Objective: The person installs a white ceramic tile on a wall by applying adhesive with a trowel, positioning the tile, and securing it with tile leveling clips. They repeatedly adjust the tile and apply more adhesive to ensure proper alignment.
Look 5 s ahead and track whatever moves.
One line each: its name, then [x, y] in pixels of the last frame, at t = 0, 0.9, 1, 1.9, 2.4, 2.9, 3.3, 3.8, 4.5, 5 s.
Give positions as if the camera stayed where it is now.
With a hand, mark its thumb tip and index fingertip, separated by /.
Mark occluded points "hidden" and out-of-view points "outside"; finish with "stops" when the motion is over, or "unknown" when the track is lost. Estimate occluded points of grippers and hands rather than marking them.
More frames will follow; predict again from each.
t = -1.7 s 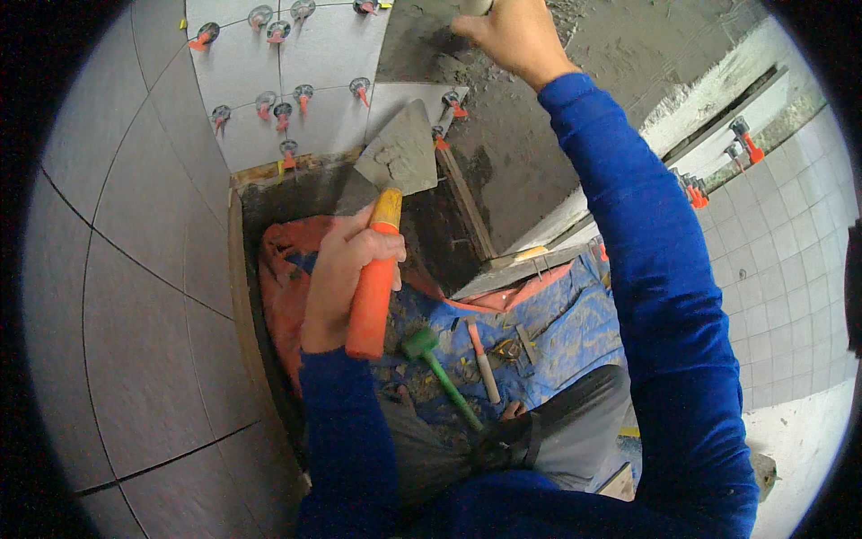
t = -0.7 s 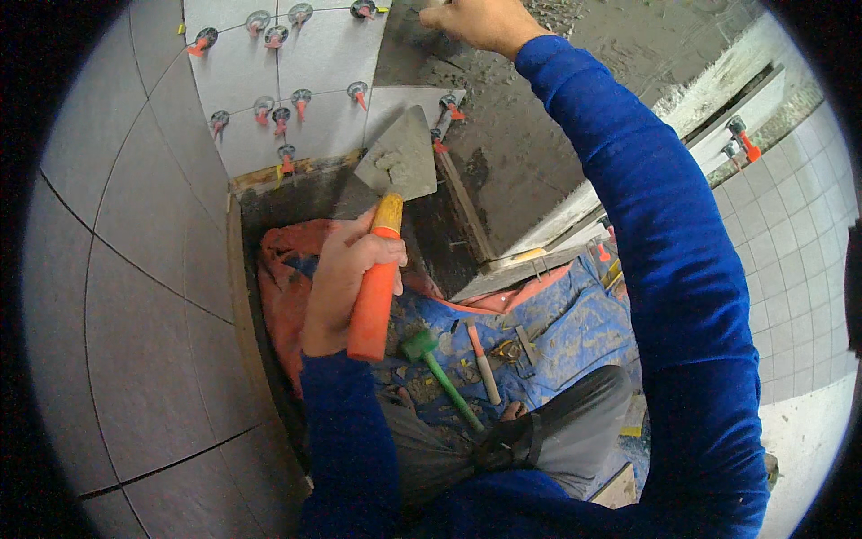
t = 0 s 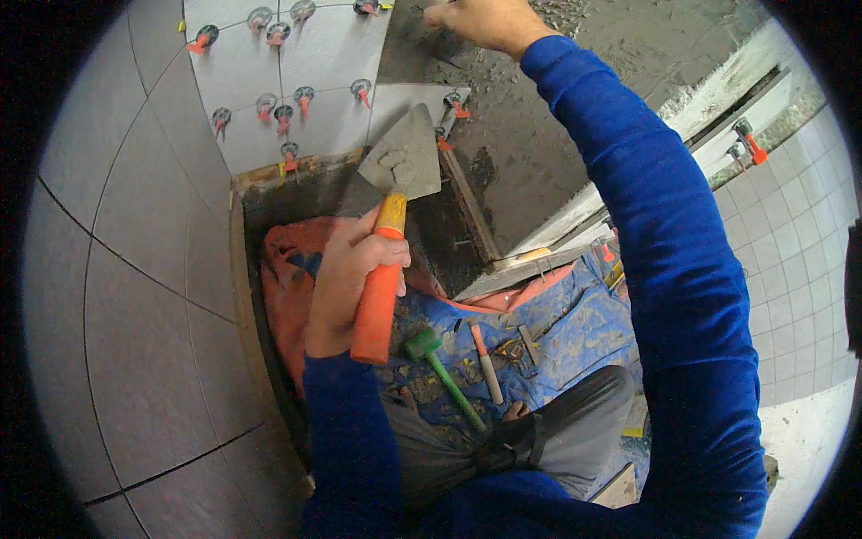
trowel with blue and white handle: [444, 16] [432, 30] [435, 30] [455, 32] [471, 44] [487, 49] [506, 70] [473, 48] [508, 66] [484, 59]
right hand: [429, 14]/[441, 0] [420, 19]/[434, 8] [423, 23]/[439, 12] [446, 28]/[464, 22] [468, 40]/[484, 35] [479, 51]/[487, 42] [502, 81]/[502, 67] [481, 54]/[487, 42] [509, 75]/[507, 56] [483, 69]/[490, 58]

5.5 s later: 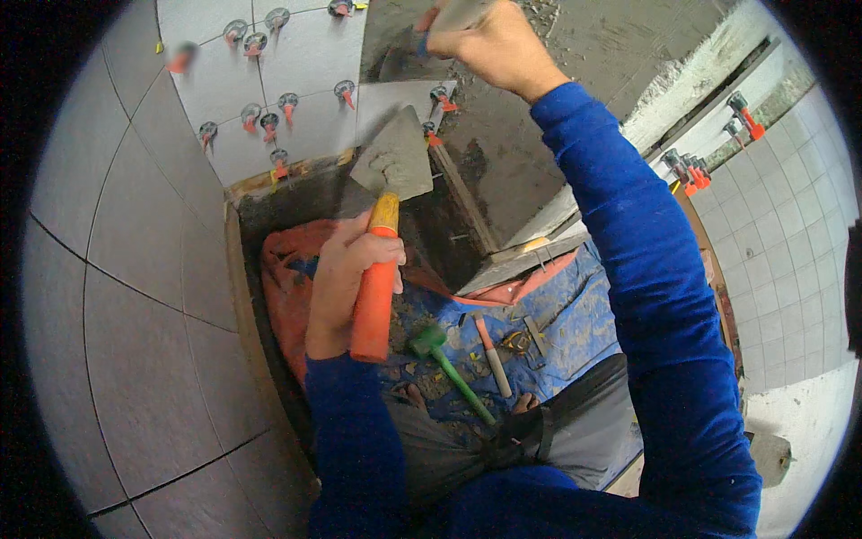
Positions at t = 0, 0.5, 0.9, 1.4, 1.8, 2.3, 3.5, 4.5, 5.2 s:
orange-handled trowel: [384, 220] [384, 220] [383, 220] [378, 221] [376, 221] [377, 218] [693, 395] [674, 455] [586, 507]
trowel with blue and white handle: [431, 39] [469, 44] [470, 45] [442, 39] [473, 40] [616, 149] [705, 439] [638, 505] [555, 505]
left hand: [392, 240]/[398, 233] [392, 242]/[400, 223] [388, 244]/[400, 225] [382, 240]/[394, 226] [380, 241]/[391, 225] [378, 233]/[388, 215] [696, 411]/[682, 391] [673, 464]/[666, 454] [637, 416]/[631, 400]
right hand: [436, 37]/[439, 24] [477, 47]/[476, 31] [479, 27]/[489, 25] [450, 16]/[455, 27] [480, 19]/[485, 31] [654, 180]/[649, 148] [704, 476]/[695, 444] [634, 492]/[629, 490] [598, 500]/[595, 506]

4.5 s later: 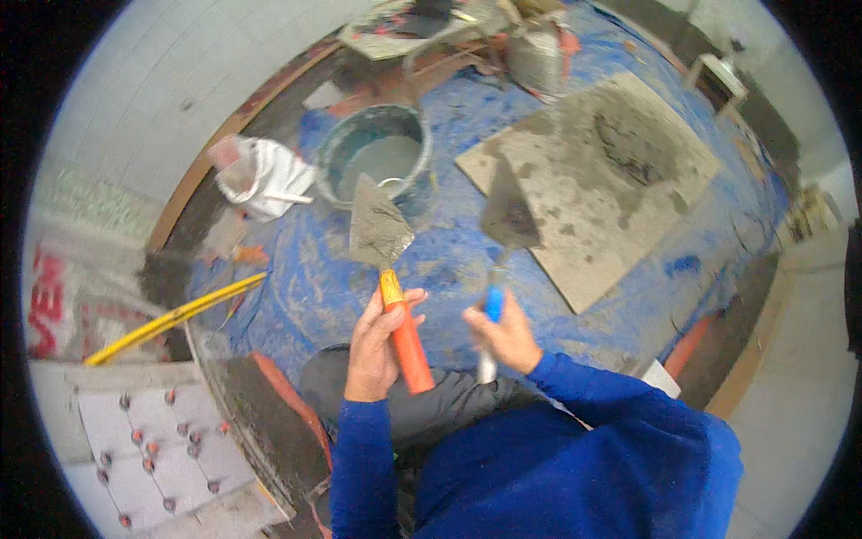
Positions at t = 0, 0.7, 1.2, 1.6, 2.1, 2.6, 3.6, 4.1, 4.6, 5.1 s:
orange-handled trowel: [391, 284] [539, 234] [539, 218] hidden hidden hidden hidden hidden hidden hidden
trowel with blue and white handle: [498, 276] [536, 278] hidden hidden hidden hidden hidden hidden hidden hidden
left hand: [397, 309]/[399, 279] [331, 443]/[326, 420] [326, 490]/[319, 476] [318, 517]/[319, 516] [310, 515]/[318, 517] outside outside outside outside [350, 513]/[346, 516]
right hand: [465, 319]/[472, 299] [528, 221]/[539, 217] [542, 219]/[553, 211] [400, 205]/[401, 184] [282, 424]/[274, 420] [296, 455]/[291, 454] [292, 459]/[288, 457] [292, 459]/[289, 456] [293, 463]/[288, 460] [301, 444]/[297, 442]

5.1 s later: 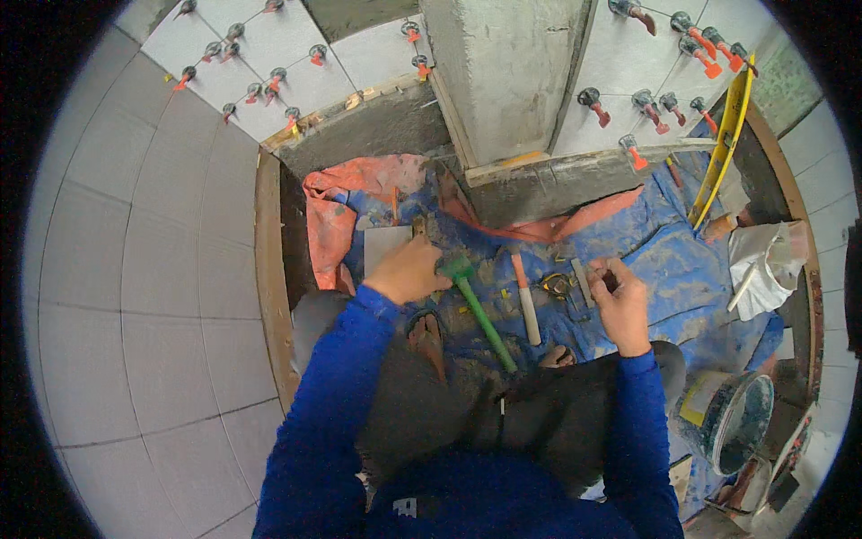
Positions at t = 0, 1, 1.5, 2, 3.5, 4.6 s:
left hand: [450, 271]/[439, 252] [499, 179]/[481, 143] [428, 181]/[423, 183] [438, 227]/[433, 212] [515, 334]/[520, 319] [537, 374]/[548, 348]
right hand: [594, 277]/[594, 268] [610, 302]/[612, 294] [614, 258]/[613, 248] [576, 290]/[576, 272] [587, 278]/[589, 267] [670, 271]/[675, 260]

